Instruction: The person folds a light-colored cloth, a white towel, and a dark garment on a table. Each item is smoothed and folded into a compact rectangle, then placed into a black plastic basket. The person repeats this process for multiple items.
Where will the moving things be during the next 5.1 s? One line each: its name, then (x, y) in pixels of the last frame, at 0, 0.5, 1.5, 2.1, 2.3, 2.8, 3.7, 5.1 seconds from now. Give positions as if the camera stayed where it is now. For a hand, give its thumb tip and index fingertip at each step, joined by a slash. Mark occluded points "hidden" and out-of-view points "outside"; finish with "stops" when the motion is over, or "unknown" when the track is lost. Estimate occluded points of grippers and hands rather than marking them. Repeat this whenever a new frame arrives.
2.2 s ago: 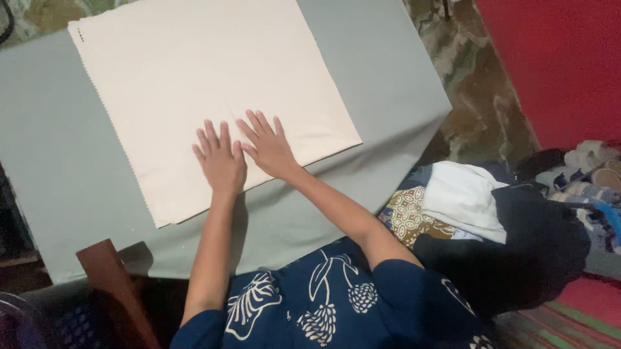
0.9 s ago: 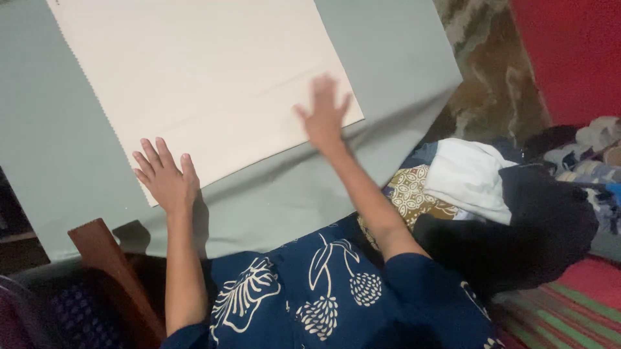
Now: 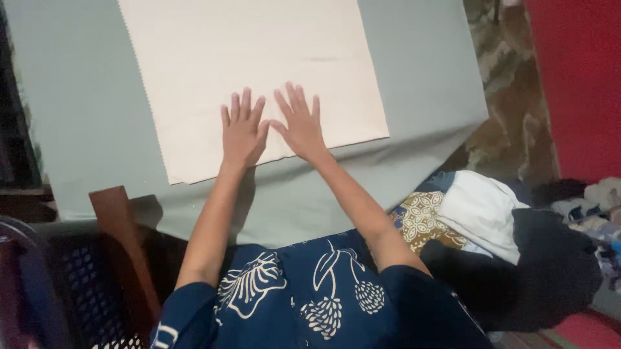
cream cloth with zigzag edges: (252, 66) (252, 66) (247, 74) (249, 80) (247, 84) (254, 111) (251, 87) (248, 77)
left hand: (268, 123)/(263, 99) (189, 164)/(177, 145) (168, 174)/(173, 173) (150, 162)/(158, 157) (134, 173)/(146, 165) (158, 209)/(168, 197) (155, 125)/(156, 128) (217, 71)/(199, 38)
right hand: (269, 123)/(276, 91) (365, 122)/(376, 100) (384, 133)/(380, 126) (396, 109)/(398, 112) (407, 111)/(408, 114) (403, 164)/(402, 153) (370, 79)/(376, 83) (342, 4)/(353, 6)

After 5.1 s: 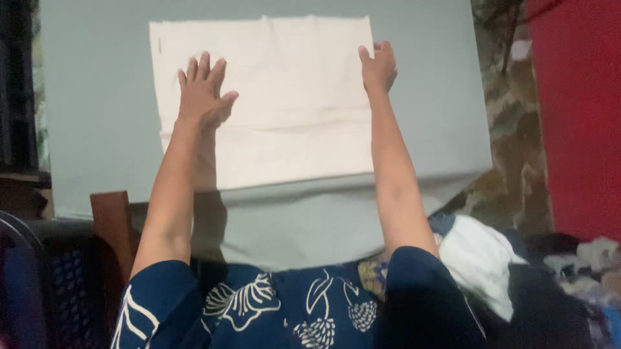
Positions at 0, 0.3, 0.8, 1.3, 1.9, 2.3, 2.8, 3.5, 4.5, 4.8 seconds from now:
left hand: (236, 94)/(223, 60) (204, 57)/(191, 37) (261, 66)/(255, 43) (223, 51)/(223, 30) (225, 50)/(220, 28) (222, 48)/(220, 34) (300, 134)/(300, 110) (295, 128)/(300, 109) (307, 149)/(301, 124) (174, 139)/(158, 119)
right hand: (364, 47)/(374, 50) (376, 38)/(380, 45) (297, 66)/(301, 40) (225, 77)/(227, 50) (276, 91)/(286, 64) (330, 106)/(344, 82) (360, 88)/(373, 67) (365, 126)/(378, 105) (364, 135)/(377, 115) (364, 136)/(379, 116)

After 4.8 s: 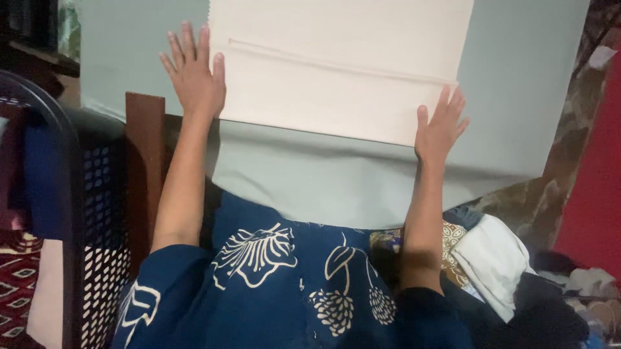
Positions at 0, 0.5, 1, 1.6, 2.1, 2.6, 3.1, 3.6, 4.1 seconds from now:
left hand: (218, 54)/(204, 25) (217, 55)/(215, 60) (215, 48)/(210, 39) (310, 102)/(315, 71) (285, 77)/(271, 43) (287, 109)/(282, 75) (246, 129)/(231, 97) (275, 143)/(273, 114) (315, 93)/(313, 59)
right hand: (424, 107)/(447, 88) (425, 105)/(447, 87) (425, 107)/(448, 88) (324, 104)/(339, 75) (400, 93)/(423, 68) (364, 120)/(383, 90) (415, 143)/(437, 121) (376, 154)/(394, 128) (336, 108)/(348, 71)

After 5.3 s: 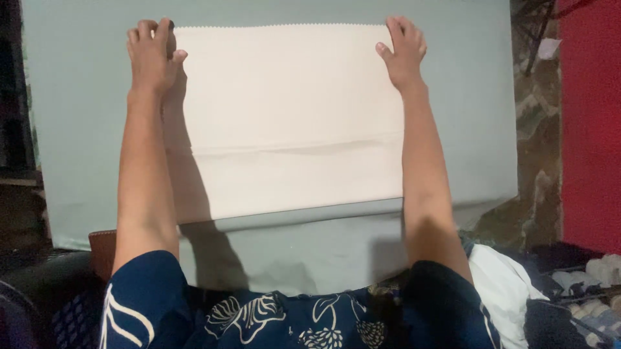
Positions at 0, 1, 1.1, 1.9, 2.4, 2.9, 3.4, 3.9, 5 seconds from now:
cream cloth with zigzag edges: (281, 118) (283, 158) (282, 157) (282, 166) stops
left hand: (180, 49)/(171, 28) (159, 151)/(164, 132) (156, 160)/(169, 153) (178, 204)/(190, 201) (186, 206)/(186, 202) (271, 171)/(265, 141) (270, 174)/(261, 143) (316, 165)/(318, 137) (170, 145)/(139, 121)
right hand: (382, 45)/(383, 28) (422, 114)/(403, 120) (421, 145)/(405, 137) (401, 186)/(393, 182) (402, 200)/(398, 182) (324, 156)/(332, 126) (337, 151)/(349, 120) (383, 139)/(392, 115) (352, 136)/(366, 112)

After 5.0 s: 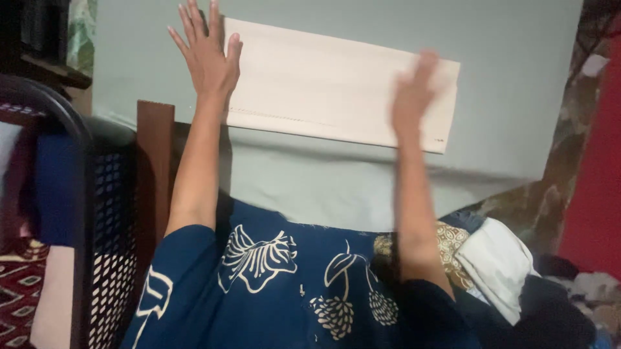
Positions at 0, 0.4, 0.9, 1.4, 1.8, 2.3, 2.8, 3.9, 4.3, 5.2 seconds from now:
cream cloth with zigzag edges: (332, 87) (332, 87) (332, 87) (332, 87) (332, 87) (332, 87) (328, 87) (294, 80) (290, 78) (289, 79)
left hand: (236, 32)/outside (262, 62)/(267, 38) (295, 68)/(297, 34) (277, 54)/(265, 25) (244, 51)/(227, 21) (246, 48)/(228, 18) (317, 72)/(317, 36) (347, 66)/(341, 69) (321, 63)/(325, 63) (316, 73)/(301, 43)
right hand: (404, 79)/(427, 54) (280, 75)/(289, 40) (428, 69)/(450, 49) (424, 71)/(447, 51) (348, 86)/(365, 56) (432, 96)/(453, 79) (430, 120)/(445, 130) (325, 110)/(329, 87) (361, 142)/(366, 107) (335, 69)/(348, 40)

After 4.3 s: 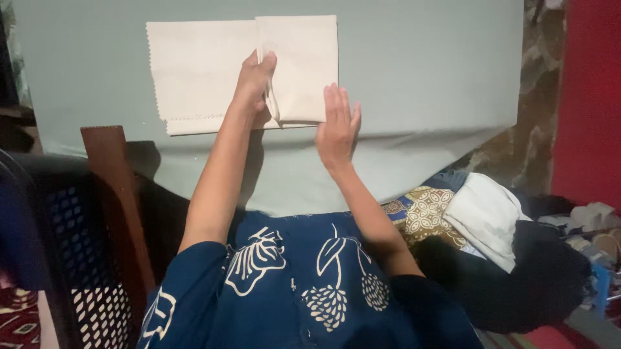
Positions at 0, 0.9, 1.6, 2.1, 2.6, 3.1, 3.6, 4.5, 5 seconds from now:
cream cloth with zigzag edges: (246, 75) (246, 76) (248, 74) (248, 74) (248, 74) (255, 72) (264, 76) (301, 73) (303, 72)
left hand: (274, 53)/(279, 52) (272, 65)/(250, 36) (296, 55)/(287, 26) (286, 60)/(274, 30) (255, 75)/(250, 48) (190, 82)/(166, 82) (221, 67)/(203, 35) (309, 83)/(294, 45) (311, 69)/(297, 28)
right hand: (332, 126)/(327, 89) (288, 56)/(295, 23) (310, 47)/(318, 19) (302, 74)/(308, 45) (258, 56)/(258, 25) (252, 63)/(258, 25) (255, 59)/(256, 41) (323, 77)/(325, 52) (340, 106)/(353, 66)

